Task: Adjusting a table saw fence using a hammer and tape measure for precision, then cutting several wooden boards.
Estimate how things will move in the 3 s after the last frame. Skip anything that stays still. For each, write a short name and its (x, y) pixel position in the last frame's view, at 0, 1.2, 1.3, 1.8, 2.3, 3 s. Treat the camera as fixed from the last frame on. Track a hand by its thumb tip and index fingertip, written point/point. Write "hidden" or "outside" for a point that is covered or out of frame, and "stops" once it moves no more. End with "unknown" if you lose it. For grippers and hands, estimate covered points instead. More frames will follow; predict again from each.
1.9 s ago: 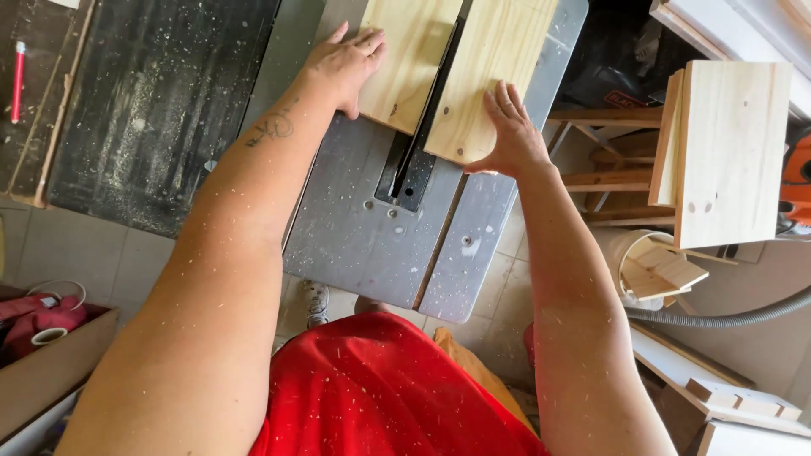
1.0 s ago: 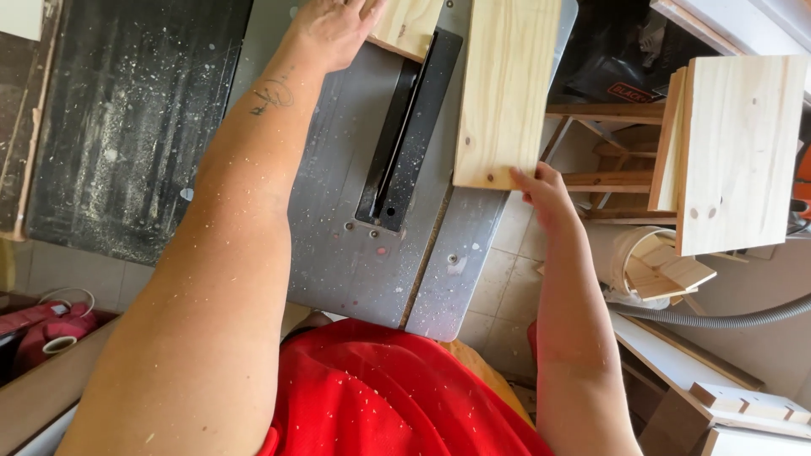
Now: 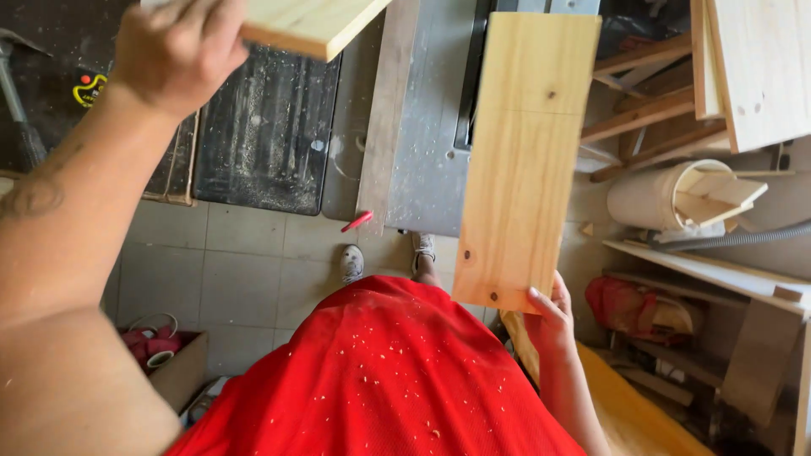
narrow pine board: (310, 20) (257, 134) stops
narrow pine board with small knots: (526, 162) (429, 231) (431, 228) (422, 213) (422, 210) (428, 178)
left hand: (203, 26)/(209, 40) (400, 325)/(402, 264) (396, 343)/(408, 274) (370, 311)/(399, 265) (372, 302)/(402, 259) (390, 288)/(413, 222)
right hand: (530, 290)/(528, 266) (439, 317)/(438, 299) (434, 316)/(434, 295) (419, 300)/(424, 288) (418, 296)/(423, 287) (422, 265)/(426, 265)

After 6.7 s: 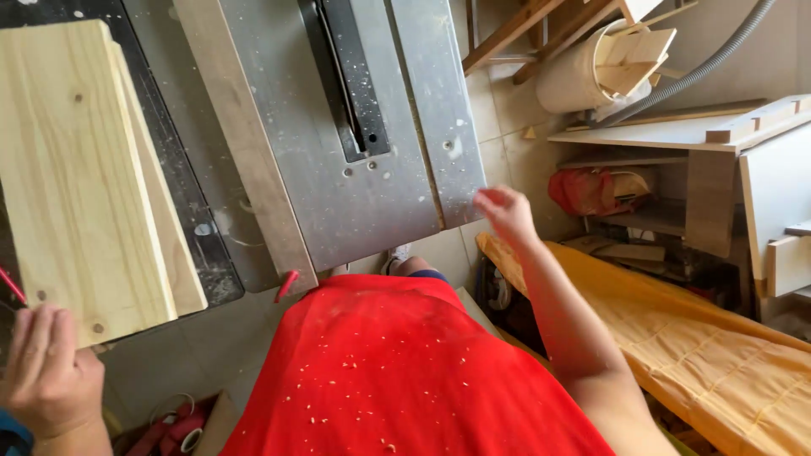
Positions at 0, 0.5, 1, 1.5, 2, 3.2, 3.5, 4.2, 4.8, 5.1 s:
narrow pine board with small knots: (82, 180) (137, 250) stops
pine board with reddish streak: (641, 8) (641, 8) outside outside (376, 292) (378, 280) (378, 267) (375, 256) (377, 243) (375, 236)
right hand: (473, 198)/(477, 194) (646, 35)/(628, 52) outside (677, 153)/(657, 111) (521, 284)/(486, 251) (456, 337)/(439, 293) (455, 326)/(433, 281) (451, 314)/(432, 269) (450, 297)/(428, 252) (447, 293)/(426, 245)

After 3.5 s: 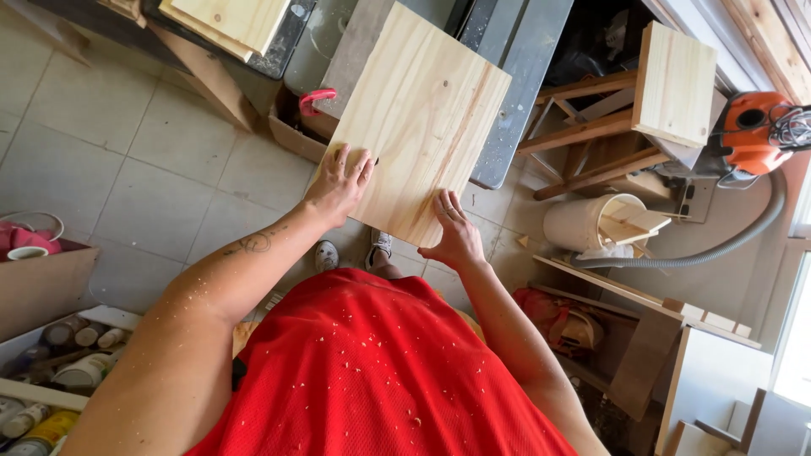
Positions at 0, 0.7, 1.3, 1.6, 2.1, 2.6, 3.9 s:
pine board with reddish streak: (416, 124) (421, 115) (428, 110) (430, 104) (436, 95) (442, 84) (452, 60)
left hand: (337, 201)/(370, 163) (341, 192)/(376, 153) (345, 177)/(383, 137) (344, 174)/(374, 127) (348, 160)/(373, 107) (356, 144)/(385, 85) (375, 99)/(403, 38)
right hand: (419, 254)/(433, 195) (423, 241)/(439, 185) (431, 228)/(446, 171) (432, 221)/(448, 165) (439, 206)/(455, 148) (448, 183)/(466, 127) (465, 139)/(483, 81)

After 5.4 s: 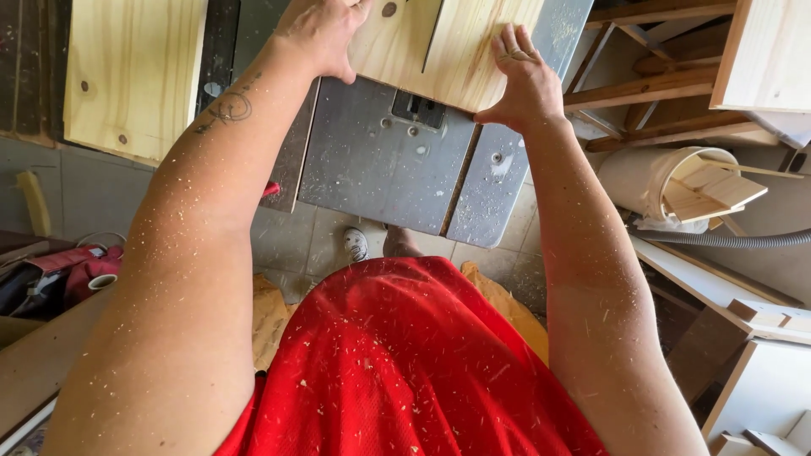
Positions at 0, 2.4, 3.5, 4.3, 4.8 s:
pine board with reddish streak: (446, 38) (586, 113) (338, 265) (322, 316) (333, 261)
pine board piece with two large knots: hidden (46, 70) (136, 181) stops
left hand: (348, 85)/outside outside (294, 353)/(330, 330) (279, 411)/(224, 374) (310, 332)/(327, 319)
right hand: (474, 122)/(495, 34) (571, 279)/(578, 240) (346, 363)/(350, 344) (333, 352)/(335, 332) (341, 325)/(365, 289)

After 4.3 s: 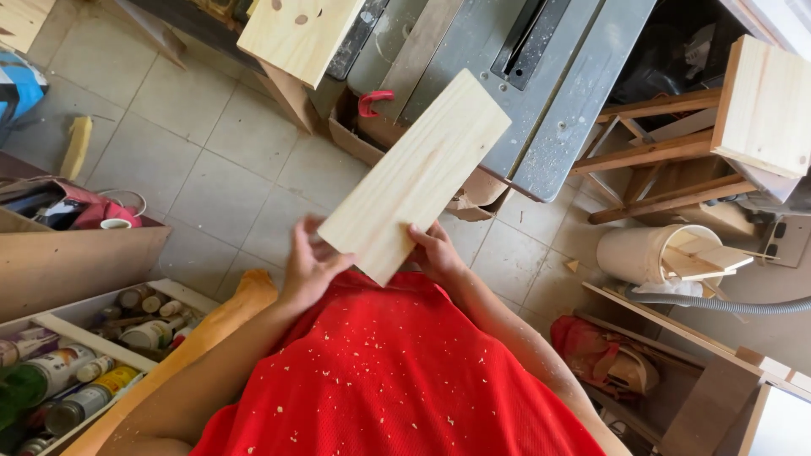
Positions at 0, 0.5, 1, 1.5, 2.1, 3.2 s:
pine board with reddish streak: (416, 175) (421, 152) (433, 135) (442, 114) (449, 100) (467, 70)
left hand: (352, 255)/(308, 209) (369, 233)/(397, 212) (386, 210)/(408, 192) (383, 199)/(419, 168) (384, 189)/(424, 155) (402, 134)/(438, 111)
right hand: (409, 223)/(408, 215) (414, 212)/(439, 191) (426, 197)/(455, 173) (436, 175)/(468, 152) (441, 163)/(472, 139) (442, 168)/(448, 125)

